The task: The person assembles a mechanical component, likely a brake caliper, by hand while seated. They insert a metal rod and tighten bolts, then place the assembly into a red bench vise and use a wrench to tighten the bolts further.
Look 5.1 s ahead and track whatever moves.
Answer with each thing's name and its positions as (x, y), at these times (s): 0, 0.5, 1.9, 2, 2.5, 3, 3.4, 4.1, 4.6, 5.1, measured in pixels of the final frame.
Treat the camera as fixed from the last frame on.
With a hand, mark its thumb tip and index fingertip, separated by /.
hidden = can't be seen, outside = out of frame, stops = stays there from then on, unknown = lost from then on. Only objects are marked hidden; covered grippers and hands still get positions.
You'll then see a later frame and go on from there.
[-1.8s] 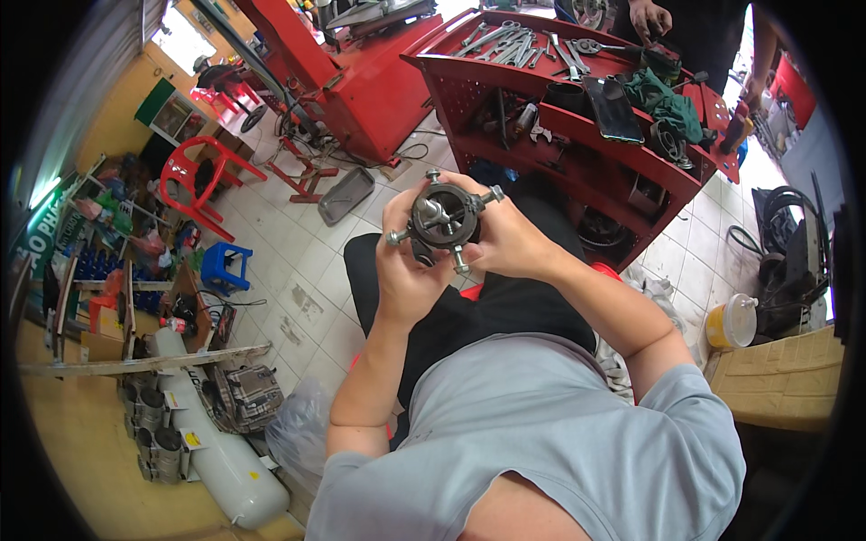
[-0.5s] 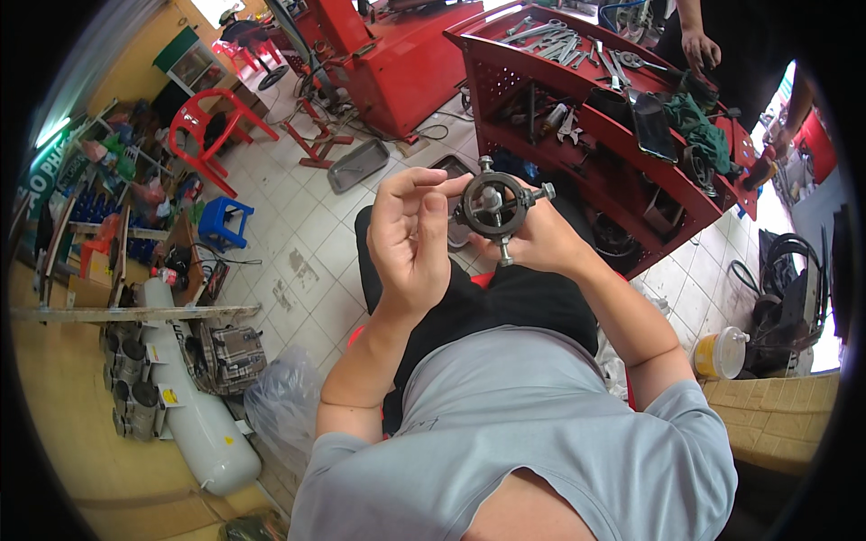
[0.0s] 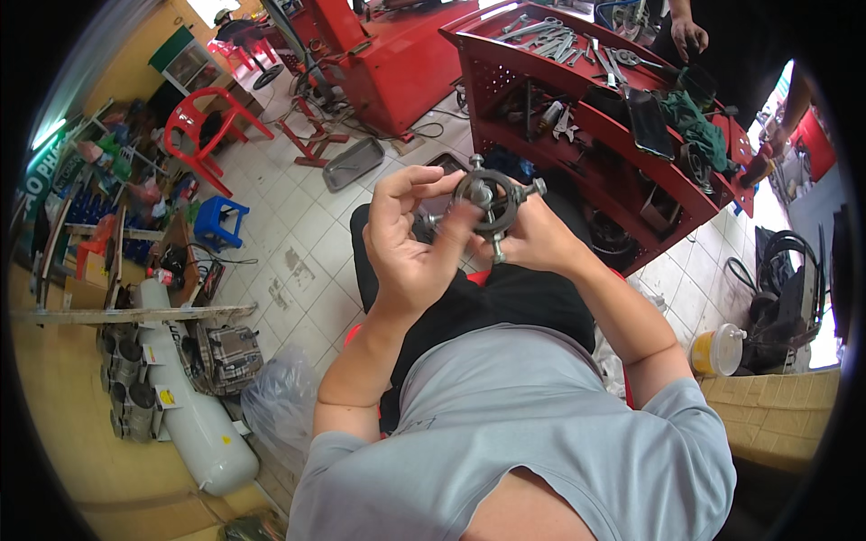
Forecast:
left hand: (467, 207)/(431, 167) (470, 207)/(432, 162) (466, 203)/(435, 163) (466, 203)/(439, 165) (464, 200)/(436, 163) (468, 200)/(433, 157) (469, 200)/(434, 158) (473, 202)/(439, 165) (461, 197)/(433, 164) (470, 207)/(453, 176)

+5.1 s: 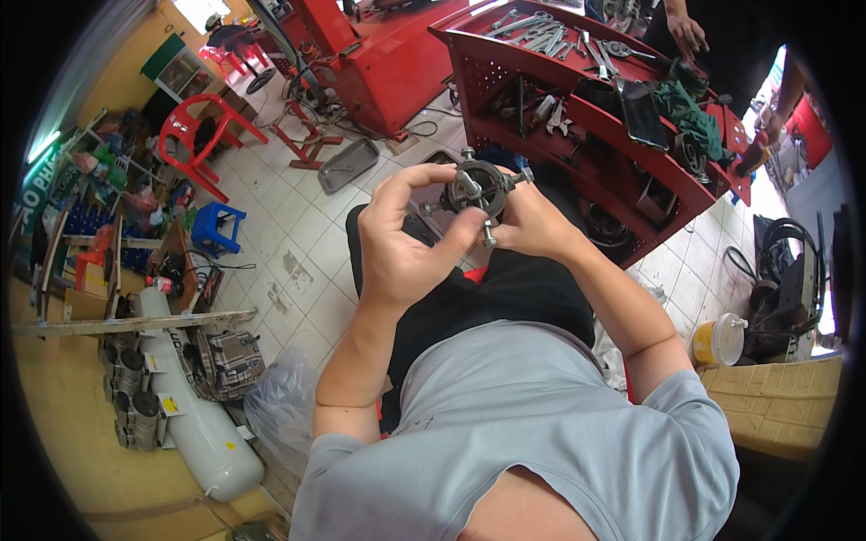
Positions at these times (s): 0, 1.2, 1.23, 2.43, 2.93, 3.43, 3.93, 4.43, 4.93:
metal ring puller assembly with bolts: (476, 191) (476, 190) (479, 187) (478, 186) (482, 179) stops
right hand: (475, 233)/(467, 188) (480, 229)/(473, 177) (480, 229)/(473, 178) (487, 204)/(485, 158) (507, 182)/(503, 146) (521, 169)/(512, 139) stops

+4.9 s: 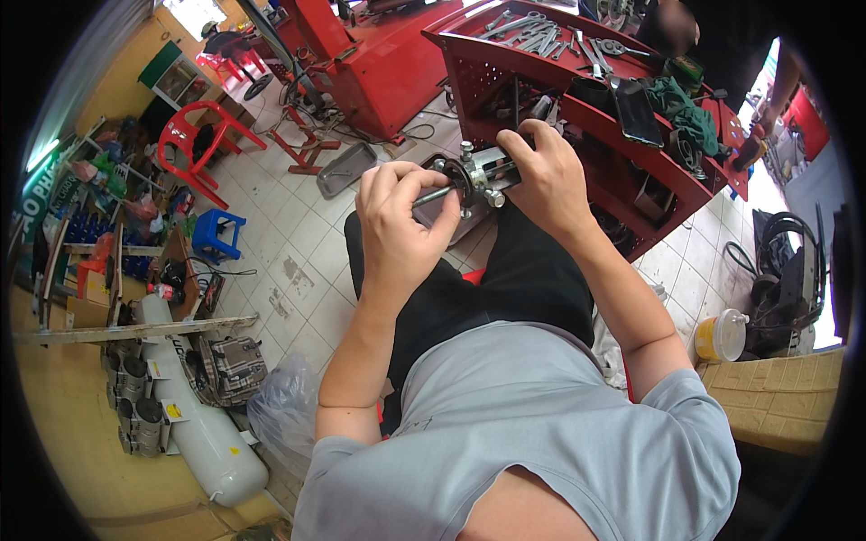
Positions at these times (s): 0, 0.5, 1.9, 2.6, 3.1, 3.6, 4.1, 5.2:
metal ring puller assembly with bolts: (478, 176) (481, 176) (481, 177) (479, 176) (478, 178) (471, 179) (465, 173) (431, 173)
left hand: (448, 199)/(438, 181) (455, 201)/(447, 183) (448, 207)/(447, 180) (443, 204)/(441, 179) (452, 196)/(441, 184) (447, 194)/(443, 177) (437, 183)/(433, 170) (405, 171)/(403, 168)
right hand: (516, 166)/(507, 140) (521, 167)/(508, 138) (517, 166)/(507, 140) (518, 166)/(507, 139) (512, 162)/(506, 142) (515, 169)/(503, 155) (506, 160)/(497, 149) (447, 151)/(438, 142)

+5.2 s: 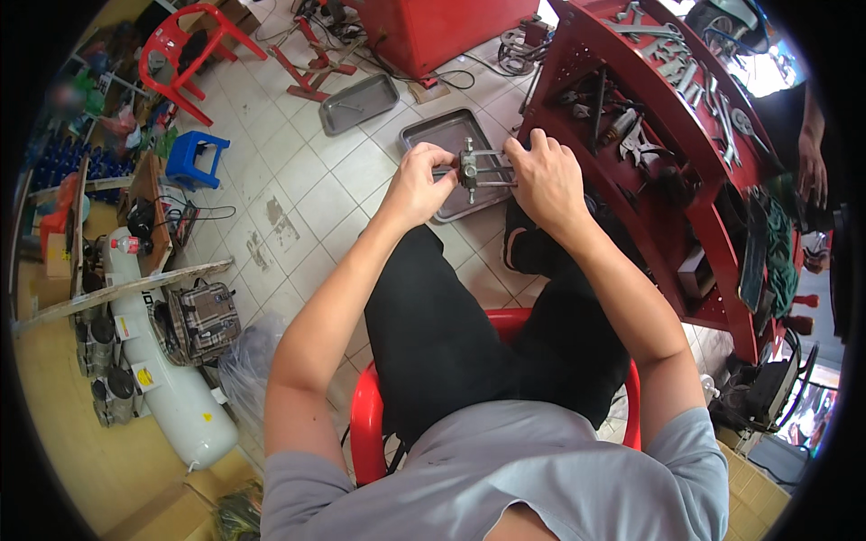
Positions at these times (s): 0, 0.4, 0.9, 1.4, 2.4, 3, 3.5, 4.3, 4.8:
metal ring puller assembly with bolts: (482, 169) (480, 152) (476, 188) (466, 177) (474, 150) (474, 150) (470, 173) (439, 144) (389, 105)
left hand: (457, 174)/(453, 165) (432, 124)/(424, 113) (514, 225)/(503, 218) (501, 208)/(493, 199) (499, 193)/(489, 190) (501, 188)/(491, 182) (487, 193)/(480, 190) (444, 230)/(435, 244) (306, 289)/(309, 297)
right hand: (524, 168)/(516, 152) (491, 169)/(502, 150) (473, 200)/(484, 204) (458, 184)/(479, 180) (490, 198)/(473, 204) (472, 198)/(471, 206) (461, 182)/(483, 177) (443, 155)/(457, 153) (395, 105)/(406, 99)

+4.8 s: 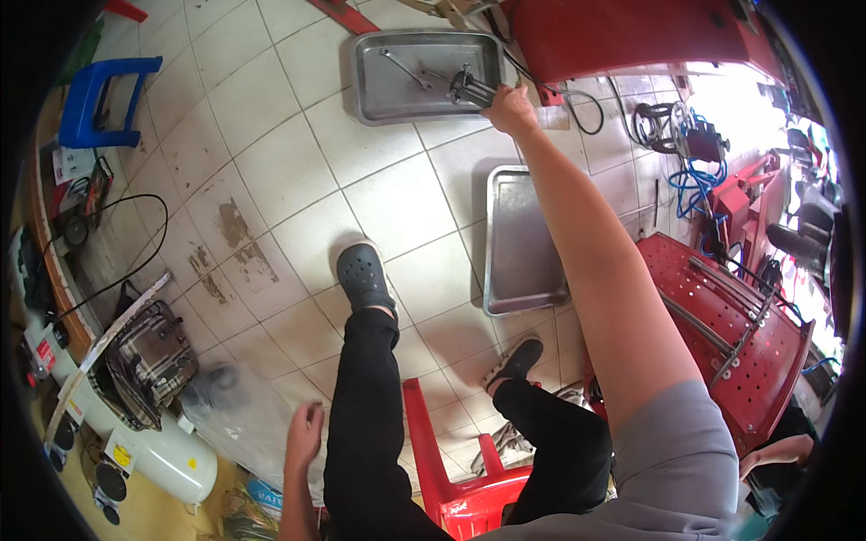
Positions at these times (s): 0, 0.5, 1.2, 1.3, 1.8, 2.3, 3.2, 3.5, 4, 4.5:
metal ring puller assembly with bolts: (471, 89) (446, 92) (457, 88) stops
silver combination wrench: (405, 69) (405, 69) (360, 104) (348, 119) (235, 298) (294, 354) (332, 470) (290, 439) (358, 496) (510, 486)
red metal stand with brass-colored handle frame: (372, 11) (372, 11) (372, 11) (372, 11) outside outside (265, 203) (317, 272) (386, 296) (468, 499)
left hand: (321, 411)/(319, 408) (290, 430)/(285, 417) (367, 348)/(351, 327) (352, 306)/(340, 289) (250, 262)/(292, 247) (312, 328)/(351, 326) (334, 434)/(347, 445) (275, 404)/(286, 395) (347, 465)/(349, 452) (510, 495)/(519, 471)
right hand: (486, 103)/(503, 97) (461, 70)/(463, 59) (362, 120)/(367, 107) (358, 235)/(351, 218) (435, 20)/(446, 6) (394, 31)/(397, 32) (382, 249)/(385, 245) (436, 299)/(438, 294) (473, 320)/(472, 314) (523, 459)/(513, 432)

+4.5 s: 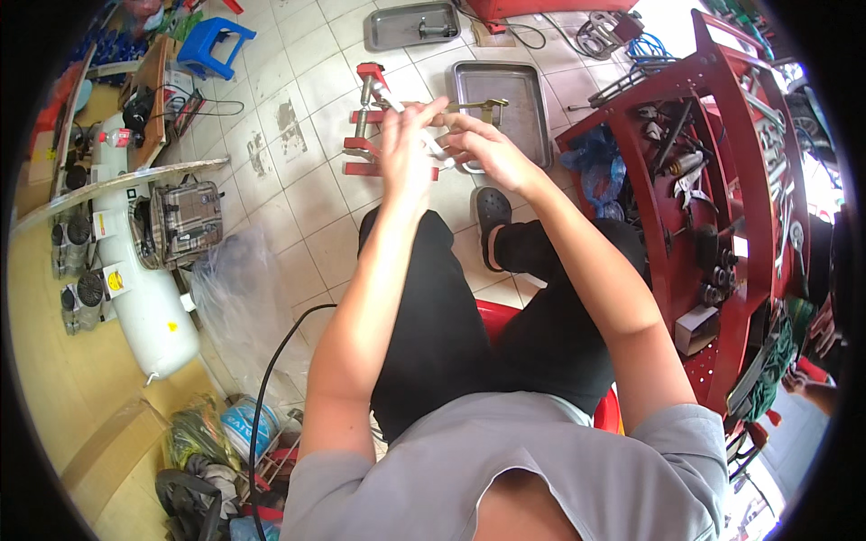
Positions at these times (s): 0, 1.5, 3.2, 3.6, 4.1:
silver combination wrench: (425, 137) (551, 122) (415, 88) (434, 97) (422, 82)
red metal stand with brass-colored handle frame: (375, 133) (445, 157) (437, 129) (417, 139) (433, 140)
left hand: (410, 106)/(424, 100) (448, 157)/(424, 163) (387, 62)/(410, 67) (420, 52)/(440, 60) (403, 46)/(427, 52)
right hand: (451, 143)/(439, 122) (541, 125)/(540, 132) (504, 121)/(515, 109) (479, 114)/(480, 134) (471, 136)/(474, 128)

